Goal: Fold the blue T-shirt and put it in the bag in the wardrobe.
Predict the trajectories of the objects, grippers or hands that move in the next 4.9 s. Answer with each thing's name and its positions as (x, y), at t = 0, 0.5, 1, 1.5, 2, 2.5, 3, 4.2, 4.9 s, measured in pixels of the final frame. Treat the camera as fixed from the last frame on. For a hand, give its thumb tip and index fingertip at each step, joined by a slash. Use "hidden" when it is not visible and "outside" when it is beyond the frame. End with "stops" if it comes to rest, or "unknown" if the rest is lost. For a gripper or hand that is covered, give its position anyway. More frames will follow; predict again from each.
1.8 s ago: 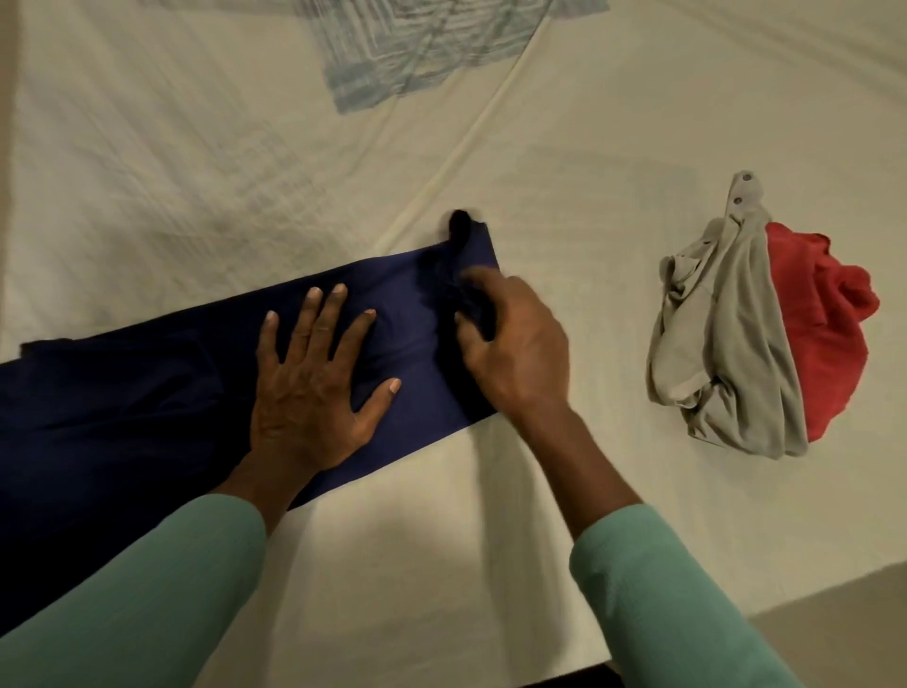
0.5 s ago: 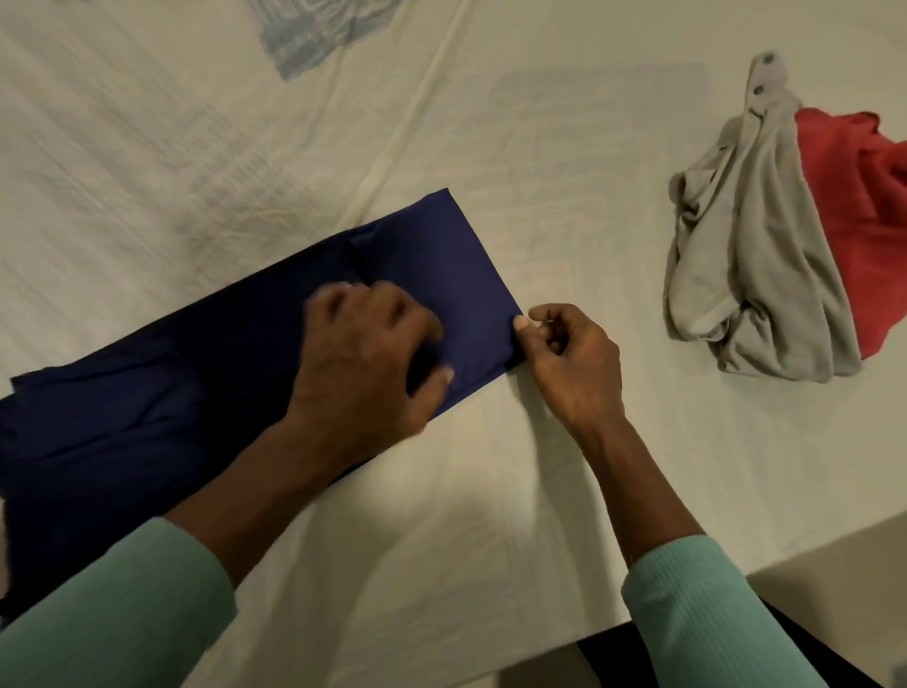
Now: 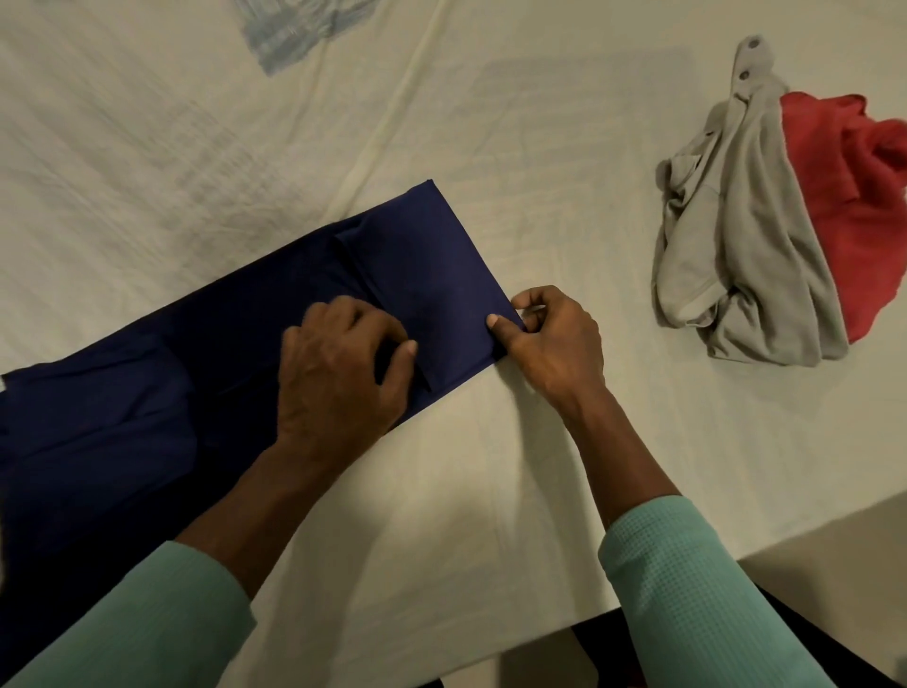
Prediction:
navy blue T-shirt: (241, 372) (193, 392) (209, 418) (173, 423) (180, 434) (35, 469) (72, 501) (201, 478) (191, 486)
left hand: (409, 345)/(393, 345) (300, 245)/(341, 277) (237, 340)/(229, 315) (263, 420)/(213, 381) (254, 446)/(209, 402) outside/(19, 446) (19, 537)/outside (93, 521)/(97, 512) (107, 597)/(87, 628)
right hand: (493, 313)/(513, 308) (356, 389)/(322, 333) (318, 368)/(351, 333) (359, 371)/(352, 345) (326, 358)/(344, 343) outside (98, 477)/(149, 446) (298, 445)/(335, 421) (300, 510)/(336, 472)

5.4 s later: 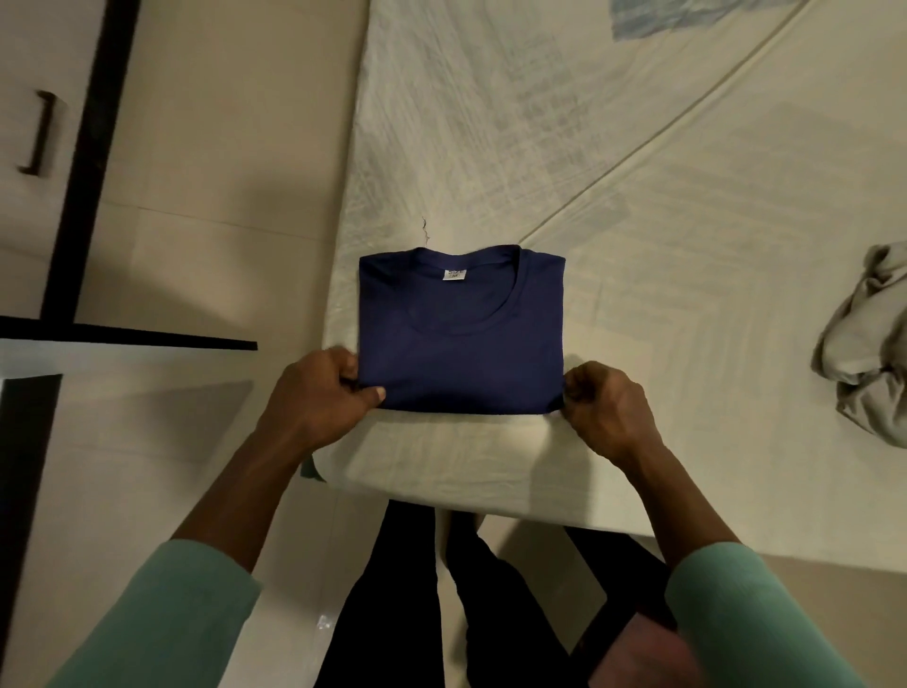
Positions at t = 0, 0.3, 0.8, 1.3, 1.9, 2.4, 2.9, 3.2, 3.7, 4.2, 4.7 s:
left hand: (385, 384)/(362, 382) (414, 346)/(396, 342) unknown
right hand: (562, 399)/(563, 395) (497, 343)/(510, 344) unknown

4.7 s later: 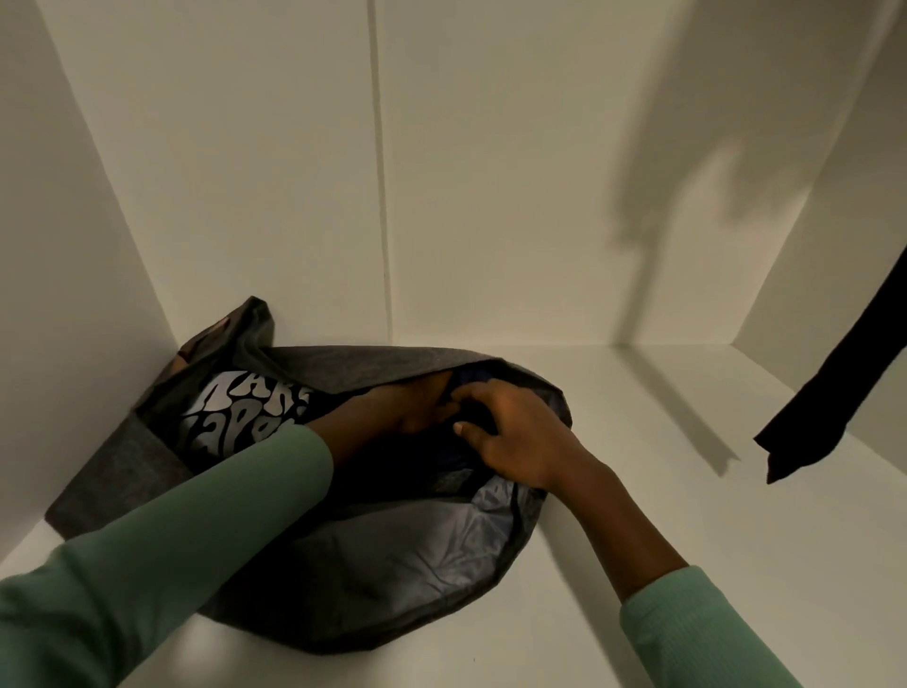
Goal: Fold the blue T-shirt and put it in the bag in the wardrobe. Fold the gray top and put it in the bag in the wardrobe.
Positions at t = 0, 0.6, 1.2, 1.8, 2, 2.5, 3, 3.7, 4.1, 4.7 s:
navy blue T-shirt: (418, 457) (451, 514) hidden hidden hidden hidden hidden hidden hidden hidden
gray fabric bag: (326, 482) (348, 563) hidden hidden hidden hidden hidden hidden hidden hidden
left hand: (457, 404)/(453, 376) (813, 637)/(784, 533) unknown
right hand: (458, 423)/(453, 383) (846, 654)/(876, 565) unknown

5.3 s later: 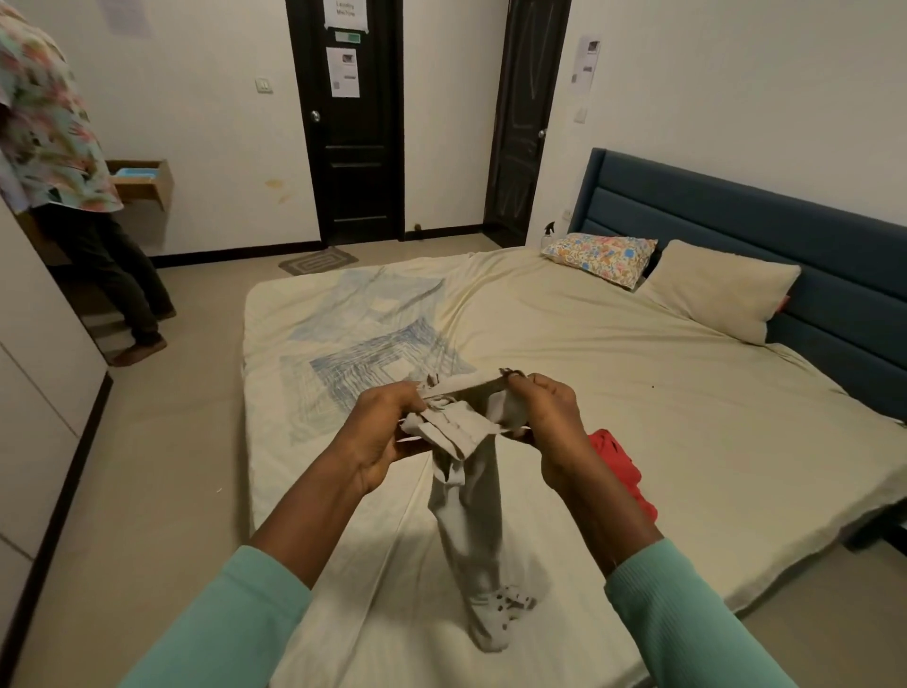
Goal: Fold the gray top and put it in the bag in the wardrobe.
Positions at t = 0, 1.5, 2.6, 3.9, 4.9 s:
light gray top: (468, 496) (479, 477) (401, 518) (511, 620) (456, 579)
left hand: (421, 412)/(437, 401) (412, 407)/(388, 395) (457, 370)/(460, 350) (552, 465)/(555, 474) (438, 565)/(431, 563)
right hand: (509, 379)/(507, 397) (635, 336)/(630, 328) (452, 375)/(446, 374) (560, 460)/(550, 450) (508, 397)/(508, 403)

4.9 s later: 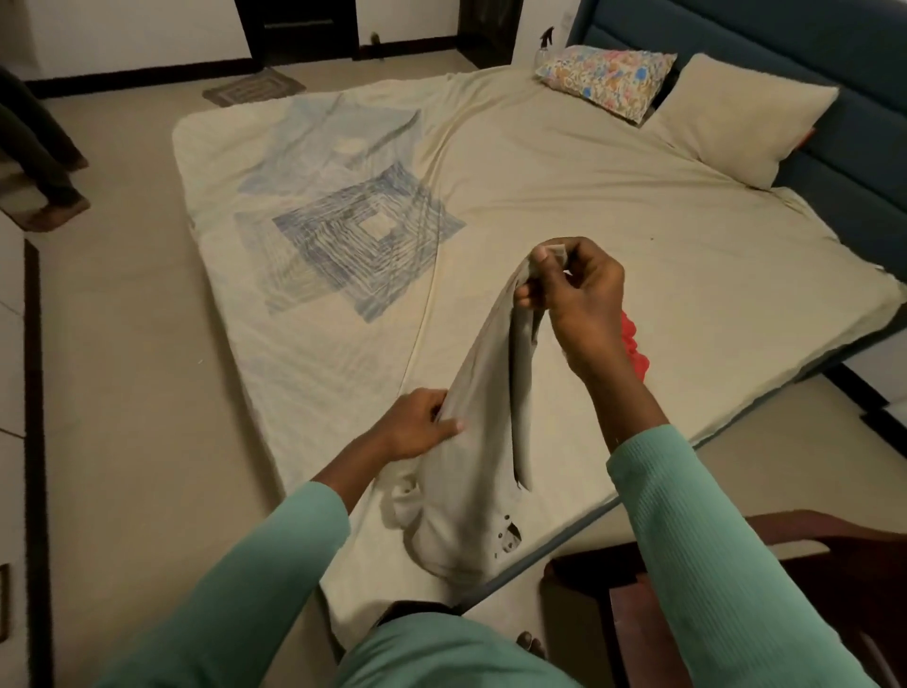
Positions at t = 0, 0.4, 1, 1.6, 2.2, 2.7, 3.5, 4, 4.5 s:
light gray top: (475, 440) (462, 384) (435, 353) (424, 241) (427, 306) (414, 417) (419, 401) (416, 398) (414, 406)
left hand: (459, 430)/(450, 428) (354, 347)/(353, 359) (341, 315)/(339, 318) (316, 140)/(298, 126) (321, 386)/(329, 370) (346, 531)/(352, 519) (351, 435)/(351, 434) (411, 431)/(401, 413) (380, 358)/(380, 339)
right hand: (548, 251)/(545, 259) (674, 245)/(668, 271) (667, 251)/(659, 274) (550, 162)/(560, 153) (548, 349)/(549, 338) (568, 490)/(554, 483) (540, 398)/(541, 407) (506, 403)/(513, 388) (501, 352)/(500, 327)

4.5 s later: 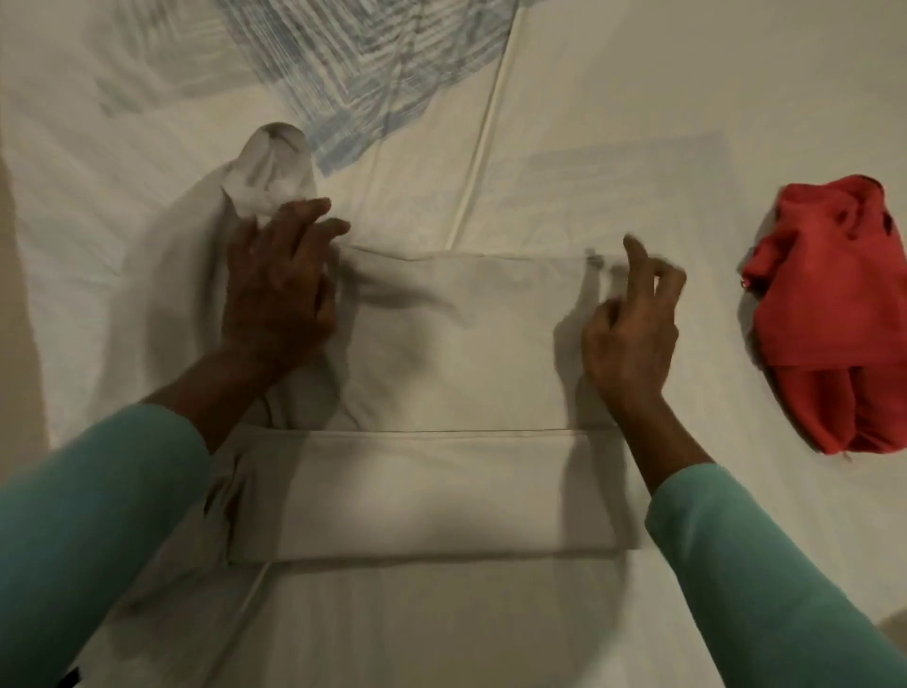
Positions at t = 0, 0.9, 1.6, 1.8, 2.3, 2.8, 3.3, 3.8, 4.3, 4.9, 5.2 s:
light gray top: (390, 397) (389, 393) (385, 434) (378, 431) (339, 421) (319, 422) (311, 438) (300, 439) (297, 444) (290, 446) (291, 439)
left hand: (326, 273)/(334, 224) (328, 268)/(313, 237) (318, 435)/(305, 384) (122, 399)/(96, 381) (47, 431)/(26, 449) outside (60, 595)/(65, 522) (19, 487)/(29, 497) (13, 547)/outside outside (110, 454)/(93, 416)
right hand: (614, 304)/(630, 243) (648, 276)/(647, 250) (576, 438)/(579, 405) (364, 456)/(364, 423) (285, 470)/(314, 392) (283, 472)/(310, 389) (198, 539)/(121, 490) (166, 362)/(196, 333) (163, 397)/(142, 327) (196, 415)/(229, 411) (178, 536)/(154, 501)

